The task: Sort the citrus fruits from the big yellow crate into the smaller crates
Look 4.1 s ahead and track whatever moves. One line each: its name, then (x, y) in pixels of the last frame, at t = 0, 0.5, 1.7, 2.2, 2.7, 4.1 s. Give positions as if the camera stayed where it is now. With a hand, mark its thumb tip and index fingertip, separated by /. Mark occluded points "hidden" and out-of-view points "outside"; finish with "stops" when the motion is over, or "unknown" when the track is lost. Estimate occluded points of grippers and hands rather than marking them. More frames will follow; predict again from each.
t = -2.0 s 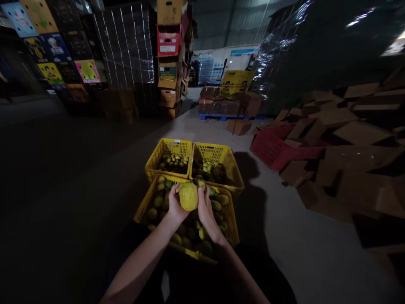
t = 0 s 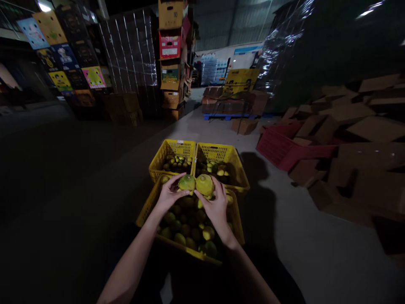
large yellow citrus fruit: (204, 185) (199, 194) (194, 185) (196, 194) (199, 202) (205, 195)
small green-yellow citrus fruit: (187, 183) (183, 187) (178, 185) (180, 195) (183, 196) (184, 187)
left hand: (190, 192)/(186, 174) (178, 179)/(186, 186) (174, 182)/(176, 180) (175, 180)/(183, 181) (180, 183)/(183, 183) (178, 182)/(184, 179)
right hand: (198, 190)/(209, 177) (203, 182)/(195, 192) (200, 188)/(200, 183) unknown

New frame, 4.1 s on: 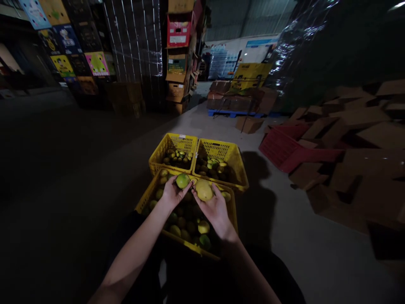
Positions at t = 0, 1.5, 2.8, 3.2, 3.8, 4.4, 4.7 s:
large yellow citrus fruit: (204, 190) (206, 196) hidden hidden (172, 219) (204, 196) (211, 194)
small green-yellow citrus fruit: (183, 181) (182, 187) (173, 188) (172, 189) (177, 185) (183, 182) (192, 180)
left hand: (178, 176)/(184, 174) (178, 178)/(187, 181) (172, 179)/(178, 182) (170, 179)/(176, 183) unknown

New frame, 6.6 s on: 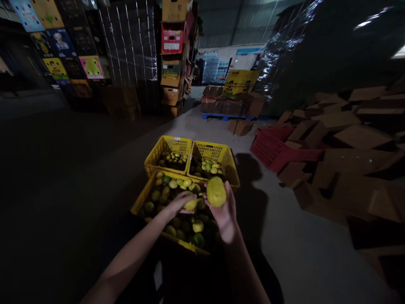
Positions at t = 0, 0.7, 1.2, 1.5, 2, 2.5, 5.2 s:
large yellow citrus fruit: (216, 192) (206, 197) hidden hidden hidden hidden hidden
left hand: (195, 198)/(194, 198) (171, 175)/(170, 175) (166, 173)/(167, 172) (160, 170)/(162, 169) (156, 171)/(159, 170) (162, 190)/(164, 193) (180, 190)/(182, 195)
right hand: (223, 181)/(210, 183) (210, 185)/(202, 187) unknown

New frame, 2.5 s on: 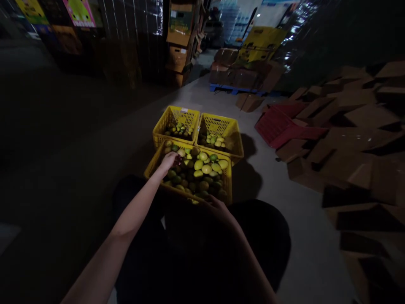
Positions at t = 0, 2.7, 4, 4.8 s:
large yellow lemon: hidden (191, 164) (161, 137) (183, 150)
left hand: (178, 155)/(180, 157) (192, 157)/(193, 162) (156, 134)/(163, 128) (182, 142)/(187, 141)
right hand: (202, 203)/(202, 200) (226, 162)/(226, 163) (200, 158)/(201, 154) (208, 146)/(204, 148)

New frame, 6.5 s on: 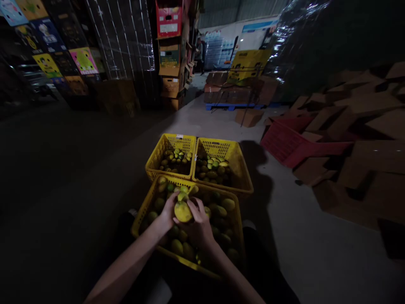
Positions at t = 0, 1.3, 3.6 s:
large yellow lemon: (183, 211) (199, 190) (203, 207)
small light green citrus fruit: (183, 197) (177, 183) (173, 193)
left hand: (181, 191)/(184, 194) (170, 181)/(177, 177) (170, 185)/(178, 187)
right hand: (177, 220)/(182, 199) (207, 196)/(206, 188) (204, 197)/(201, 194)

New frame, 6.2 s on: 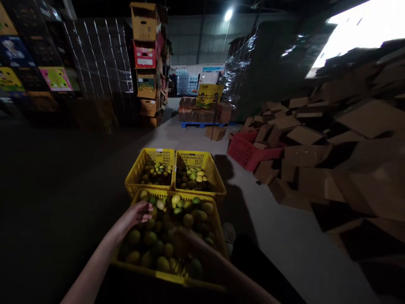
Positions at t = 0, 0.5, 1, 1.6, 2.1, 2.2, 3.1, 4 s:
oval yellow-green lemon: hidden hidden hidden (147, 206) (135, 202) (135, 201) (176, 207) (172, 213)
left hand: (148, 202)/(151, 206) (150, 203)/(151, 207) (149, 205)/(150, 210) (144, 203)/(153, 202) (131, 200)/(141, 199) (131, 199)/(141, 199) (179, 212)/(179, 204) (170, 204)/(172, 209)

